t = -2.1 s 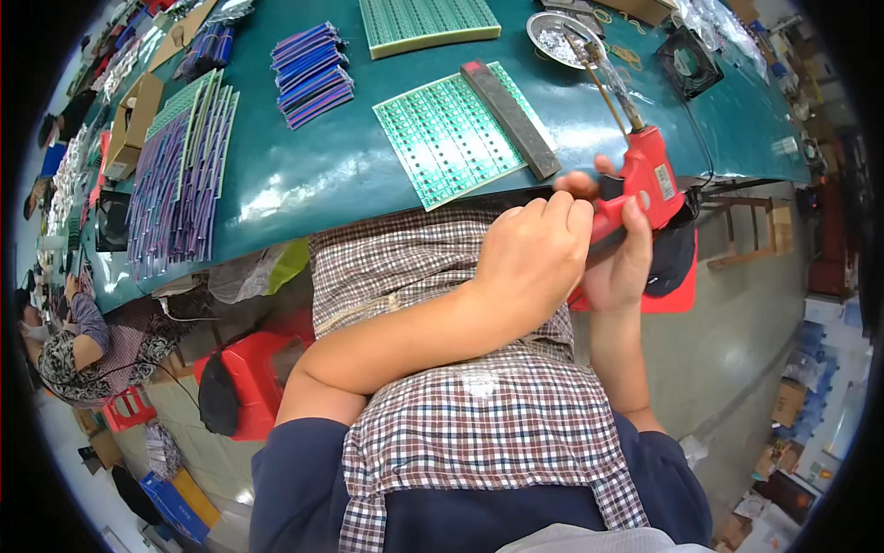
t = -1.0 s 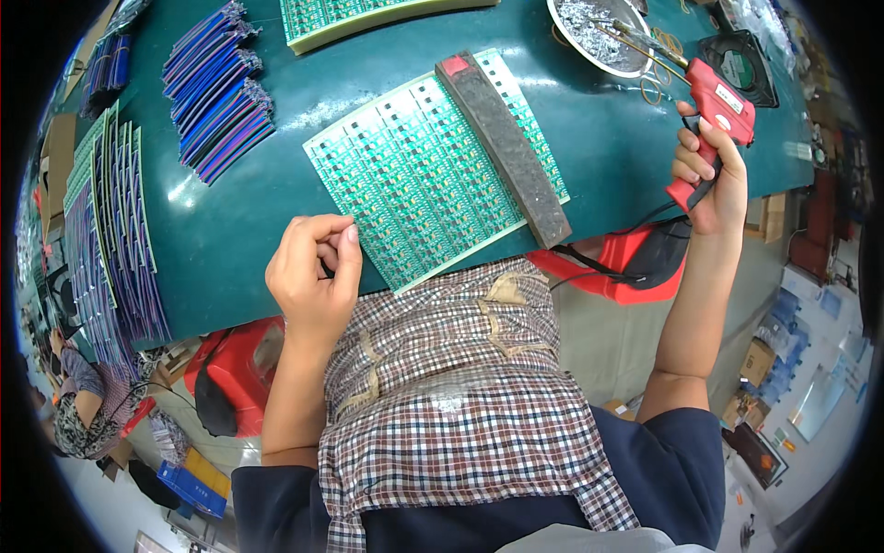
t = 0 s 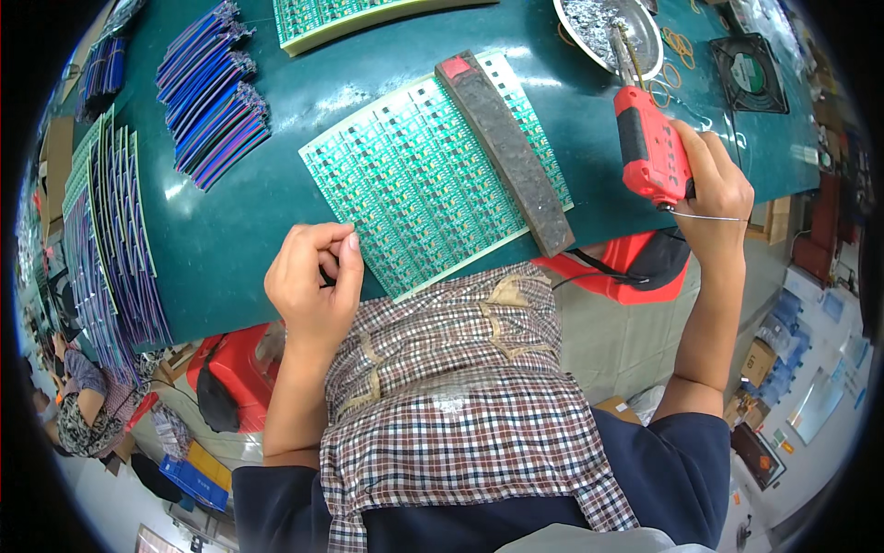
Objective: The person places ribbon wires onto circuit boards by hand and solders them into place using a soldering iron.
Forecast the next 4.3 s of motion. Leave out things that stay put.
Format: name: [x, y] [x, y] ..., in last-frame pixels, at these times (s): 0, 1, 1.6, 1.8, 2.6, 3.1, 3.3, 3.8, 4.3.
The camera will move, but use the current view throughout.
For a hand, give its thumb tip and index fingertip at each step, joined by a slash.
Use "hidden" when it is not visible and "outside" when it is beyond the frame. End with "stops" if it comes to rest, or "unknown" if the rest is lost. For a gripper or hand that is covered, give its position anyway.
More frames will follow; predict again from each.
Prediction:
red soldering gun: [649, 142] [728, 97] [736, 103] [741, 101] [729, 270] [646, 277] [619, 263] [584, 255] [567, 241]
multicolored ribbon wire: hidden hidden hidden hidden hidden [265, 143] [244, 169] [271, 186] [266, 190]
left hand: [348, 235]/[345, 233] [349, 236]/[345, 234] [350, 237]/[347, 233] [345, 241]/[342, 238] [246, 145]/[237, 142] [254, 147]/[259, 153] [259, 151]/[259, 158] [285, 162]/[277, 176] [277, 166]/[268, 178]
right hand: [685, 171]/[676, 122] [717, 125]/[691, 101] [718, 128]/[694, 105] [716, 126]/[695, 102] [665, 287]/[675, 237] [563, 320]/[575, 255] [543, 310]/[555, 254] [510, 310]/[520, 250] [506, 290]/[510, 261]

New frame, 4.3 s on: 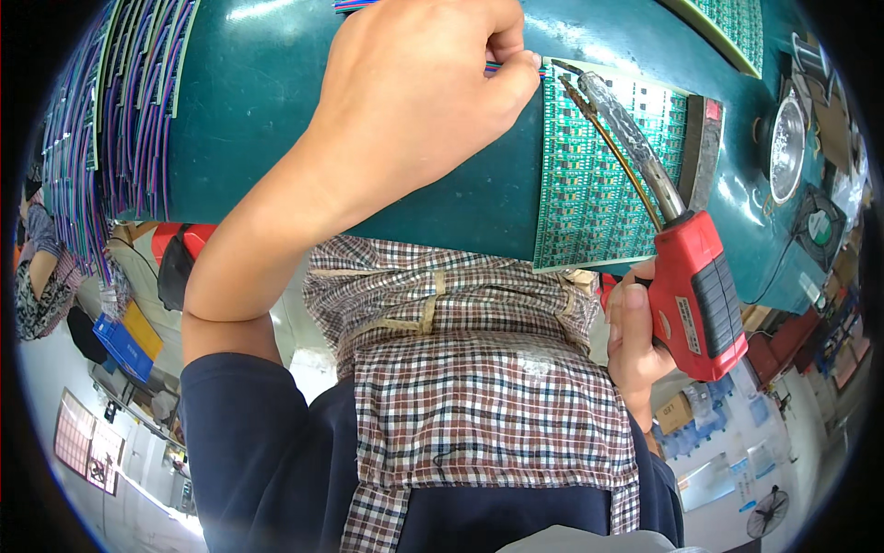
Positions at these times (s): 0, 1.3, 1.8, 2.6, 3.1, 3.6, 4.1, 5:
red soldering gun: [693, 279] [694, 285] [696, 289] [694, 285] [696, 291] [706, 299] [698, 292] [707, 302]
multicolored ribbon wire: [492, 66] [492, 68] [493, 67] [494, 68] [494, 68] [495, 69] [497, 68] [466, 68]
right hand: [625, 288]/[639, 266] [630, 291]/[636, 285] [628, 293]/[632, 287] [631, 291]/[634, 284] [625, 298]/[631, 289] [641, 299]/[647, 276] [628, 297]/[641, 275] [640, 301]/[654, 277]

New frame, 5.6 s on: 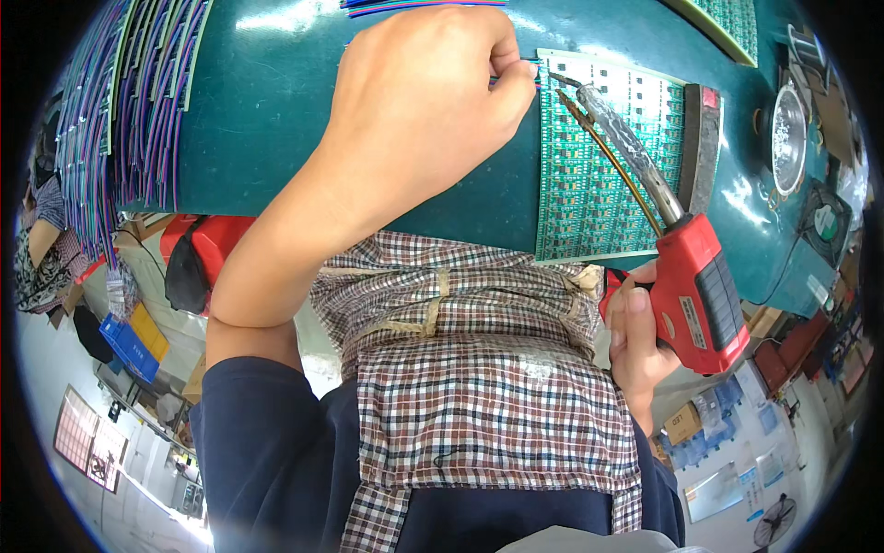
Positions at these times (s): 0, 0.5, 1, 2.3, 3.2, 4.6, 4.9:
red soldering gun: [696, 279] [696, 278] [691, 278] [692, 287] [703, 293] stops
multicolored ribbon wire: [493, 84] [498, 82] [498, 80] [495, 79] [530, 73] stops
multicolored ribbon wire: hidden hidden hidden hidden hidden [535, 51] [532, 92]
left hand: [529, 63]/[496, 70] [534, 61]/[503, 65] [528, 64]/[498, 66] [531, 64]/[496, 66] [484, 40]/[464, 26] [522, 38]/[508, 21] [524, 88]/[507, 73]
right hand: [631, 290]/[642, 270] [630, 287]/[636, 274] [628, 288]/[634, 282] [628, 297]/[634, 289] [641, 296]/[644, 281] stops

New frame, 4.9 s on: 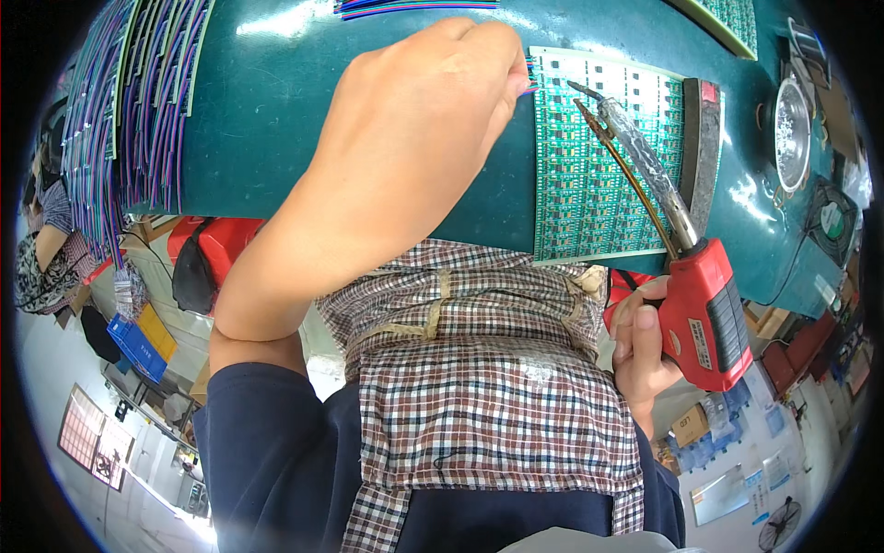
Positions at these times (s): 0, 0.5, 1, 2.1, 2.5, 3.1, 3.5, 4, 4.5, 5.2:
red soldering gun: [704, 300] [704, 298] [698, 295] [693, 291] [690, 285] [691, 292] [700, 297] [691, 296] [692, 301] [701, 302]
multicolored ribbon wire: [526, 91] [493, 101] stops
left hand: [517, 87]/[500, 73] [538, 104]/[509, 91] [520, 87]/[489, 84] [525, 82]/[495, 85] [528, 81]/[495, 85] [523, 88]/[494, 86] [524, 89]/[496, 87] [525, 85]/[496, 83] [526, 89]/[495, 84] [514, 84]/[482, 82]
right hand: [638, 304]/[644, 285] [637, 304]/[642, 285] [634, 303]/[642, 280] [630, 301]/[635, 289] [628, 297]/[634, 288] [627, 301]/[632, 291] [629, 305]/[637, 290] [627, 302]/[631, 295] [627, 307]/[629, 302] [635, 307]/[638, 295]

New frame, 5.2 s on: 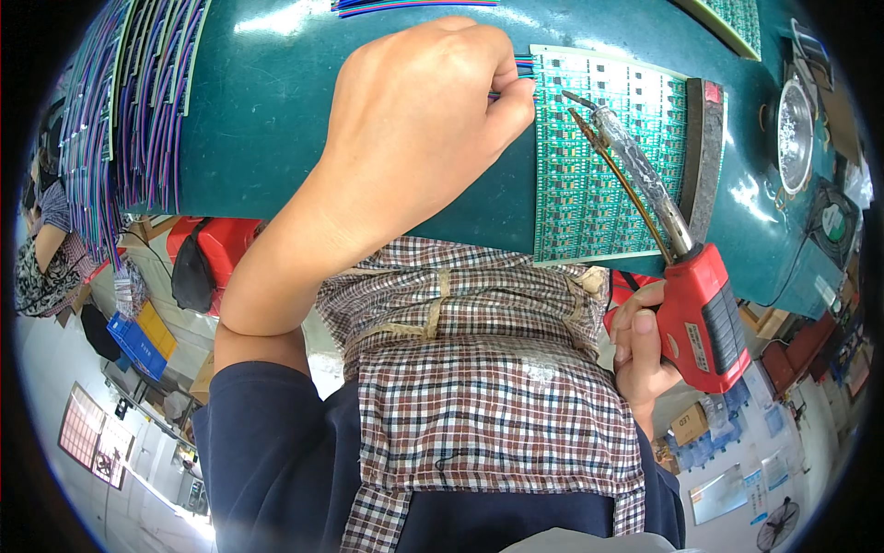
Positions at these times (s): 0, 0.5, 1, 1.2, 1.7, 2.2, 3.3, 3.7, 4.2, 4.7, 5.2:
multicolored ribbon wire: [495, 95] [529, 91] stops
multicolored ribbon wire: hidden [474, 20] [476, 18] [478, 7] [487, 24] [492, 102] [500, 108] stops
left hand: [516, 83]/[483, 81] [446, 14]/[436, 3] [466, 19]/[444, 7] [488, 22]/[465, 4] [467, 22]/[450, 17] [520, 90]/[502, 83] [519, 101]/[496, 101] stops
right hand: [636, 308]/[639, 296] [639, 307]/[643, 292] [637, 308]/[642, 293] [638, 308]/[641, 293] [636, 309]/[641, 294] [634, 311]/[640, 290] [625, 309]/[628, 305] [628, 316]/[628, 311] [624, 306]/[631, 300] stops

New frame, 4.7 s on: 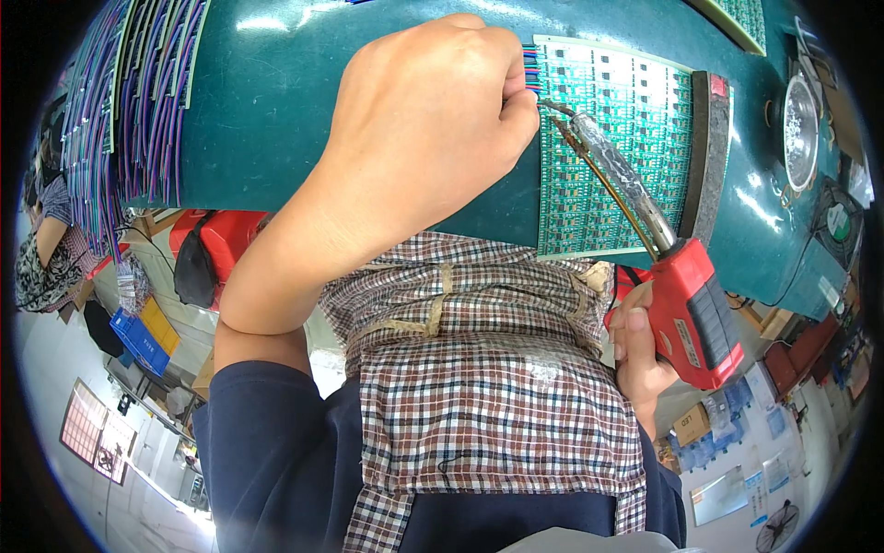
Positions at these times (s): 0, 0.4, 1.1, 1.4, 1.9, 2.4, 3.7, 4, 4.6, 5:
red soldering gun: [691, 300] [695, 306] [694, 306] [695, 308] [687, 303] [700, 307] [697, 318] [688, 307] stops
multicolored ribbon wire: [506, 98] [506, 98] [507, 98] [507, 99] [507, 100] [505, 101] [533, 98] stops

